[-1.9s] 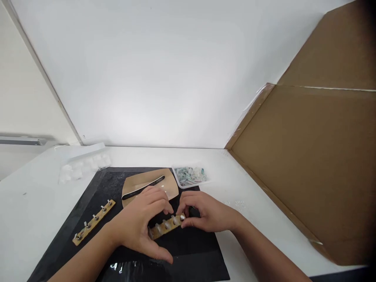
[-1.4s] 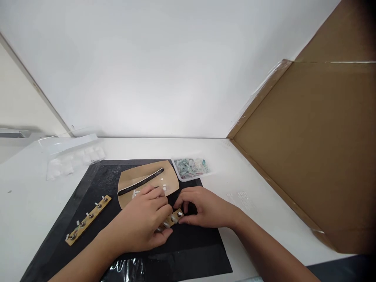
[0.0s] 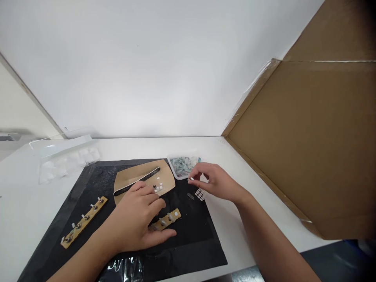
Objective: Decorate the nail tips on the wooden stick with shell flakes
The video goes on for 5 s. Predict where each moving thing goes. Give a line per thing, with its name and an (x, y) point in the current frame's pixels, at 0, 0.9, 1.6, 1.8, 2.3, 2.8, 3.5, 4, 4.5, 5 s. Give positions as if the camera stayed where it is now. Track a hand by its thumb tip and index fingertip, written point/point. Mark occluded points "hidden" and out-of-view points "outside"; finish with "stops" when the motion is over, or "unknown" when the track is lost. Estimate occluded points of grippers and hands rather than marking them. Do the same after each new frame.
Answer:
small metal nail tip holder peg: (192, 179) (211, 169) (177, 214) stops
left hand: (175, 232)/(165, 213) (170, 217)/(163, 211) (173, 228)/(169, 219) (172, 237)/(167, 218) (171, 234)/(165, 219) (172, 237)/(164, 221) (174, 237)/(167, 218) (175, 233)/(168, 215) stops
right hand: (189, 181)/(191, 181) (208, 173)/(211, 173) (178, 218)/(179, 214) (178, 219)/(178, 213) (180, 217)/(179, 214) (182, 215)/(177, 216) (180, 209)/(178, 214) (199, 187)/(201, 191) (206, 198)/(204, 201) (201, 201)/(201, 205)

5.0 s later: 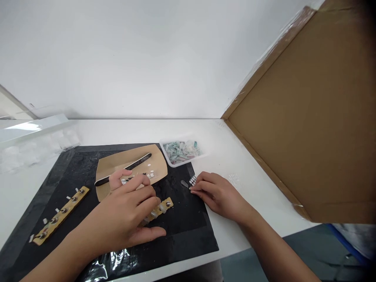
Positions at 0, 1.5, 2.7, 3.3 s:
left hand: (164, 225)/(158, 206) (128, 170)/(138, 165) (153, 181)/(122, 131) (126, 166)/(127, 137)
right hand: (195, 189)/(194, 193) (213, 168)/(202, 168) (161, 110)/(97, 152) (156, 98)/(130, 127)

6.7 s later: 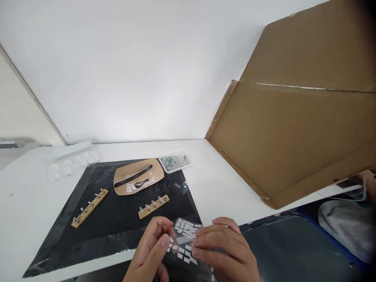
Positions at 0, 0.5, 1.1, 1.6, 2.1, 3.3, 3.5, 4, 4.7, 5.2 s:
large clear sheet of white adhesive tabs: (188, 240) (189, 243) (189, 252) (190, 248) (188, 248) (214, 199) (214, 182) stops
small white adhesive tab: hidden (171, 245) (171, 248) (175, 248) (172, 246) (159, 227) (158, 223) (164, 221) (166, 221) (169, 218)
left hand: (168, 230)/(172, 225) (176, 246)/(169, 248) (176, 252)/(171, 246) (179, 252)/(173, 246) (172, 254)/(172, 245) (159, 228)/(157, 225) (159, 226)/(156, 223) (163, 223)/(161, 222) (166, 219)/(163, 222) (166, 220)/(164, 220)
right hand: (204, 248)/(195, 254) (206, 261)/(196, 263) outside/(198, 281) outside/(197, 279) (207, 276)/(194, 276) (212, 198)/(206, 194) (209, 198)/(207, 186) (172, 227)/(170, 219) (169, 222)/(168, 225) (172, 218)/(173, 226)

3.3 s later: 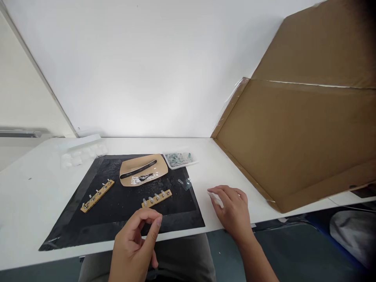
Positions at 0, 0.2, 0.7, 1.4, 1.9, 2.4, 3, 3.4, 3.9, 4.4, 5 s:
large clear sheet of white adhesive tabs: (217, 197) (218, 181) stops
small white adhesive tab: (161, 217) (161, 214) (166, 213) (168, 212) (171, 210) (175, 192) (170, 188) stops
left hand: (162, 218)/(160, 216) (162, 216)/(158, 214) (166, 214)/(164, 214) (168, 210)/(165, 214) (169, 211)/(166, 212) (160, 199)/(162, 189) (168, 191)/(168, 189) stops
right hand: (215, 195)/(209, 191) (212, 196)/(211, 184) (174, 219)/(172, 211) (171, 214)/(170, 217) (174, 211)/(175, 218) (175, 192)/(177, 197) (170, 188)/(174, 192) (169, 189)/(173, 192) (169, 189)/(173, 192) (169, 190)/(174, 193) (168, 193)/(174, 194)

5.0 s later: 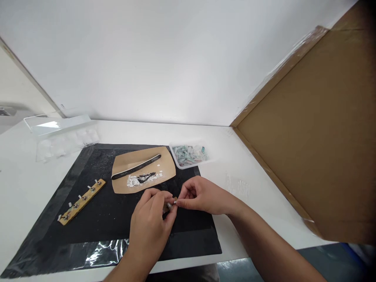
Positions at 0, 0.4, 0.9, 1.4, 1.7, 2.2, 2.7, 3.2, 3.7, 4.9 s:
small metal nail tip holder peg: (175, 202) (175, 202) (175, 202) (175, 202) (175, 202) (174, 204) (173, 203) (173, 202) (178, 189) (164, 184)
small white adhesive tab: (175, 201) (175, 202) (177, 202) (177, 202) (177, 202) (174, 203) (175, 199) (176, 195) (177, 191) (161, 181)
left hand: (172, 200)/(172, 200) (173, 201)/(175, 204) (174, 202)/(178, 205) (174, 203)/(177, 205) (174, 203)/(176, 204) (172, 203)/(168, 185) (169, 205)/(166, 185) (171, 204)/(169, 192) (173, 205)/(170, 195) (154, 182)/(160, 179)
right hand: (174, 208)/(182, 206) (175, 209)/(181, 206) (176, 209)/(178, 207) (181, 185)/(183, 196) (183, 181)/(179, 193) (175, 207)/(174, 204) (177, 205)/(176, 206) (177, 205)/(174, 204) (180, 190)/(180, 191) (161, 186)/(160, 186)

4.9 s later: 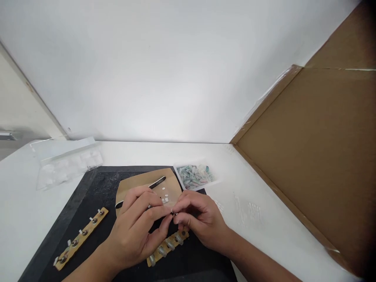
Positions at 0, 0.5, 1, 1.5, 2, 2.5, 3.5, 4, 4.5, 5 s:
small metal nail tip holder peg: (173, 213) (174, 211) (175, 210) (176, 205) (174, 209) (173, 211) (170, 215) (174, 211) (175, 206) (173, 212)
left hand: (164, 213)/(171, 210) (168, 208)/(174, 208) (170, 208)/(173, 210) (169, 207)/(175, 207) (167, 209)/(172, 211) (167, 210)/(170, 213) (165, 214)/(166, 222) (170, 212)/(174, 216) (169, 209)/(176, 207) (162, 216)/(169, 214)
right hand: (173, 218)/(171, 217) (176, 213)/(172, 211) (176, 214)/(175, 211) (178, 208)/(176, 206) (177, 212)/(176, 211) (175, 213)/(175, 211) (172, 216)/(169, 217) (175, 211)/(169, 208) (177, 211)/(176, 208) (174, 215)/(176, 217)

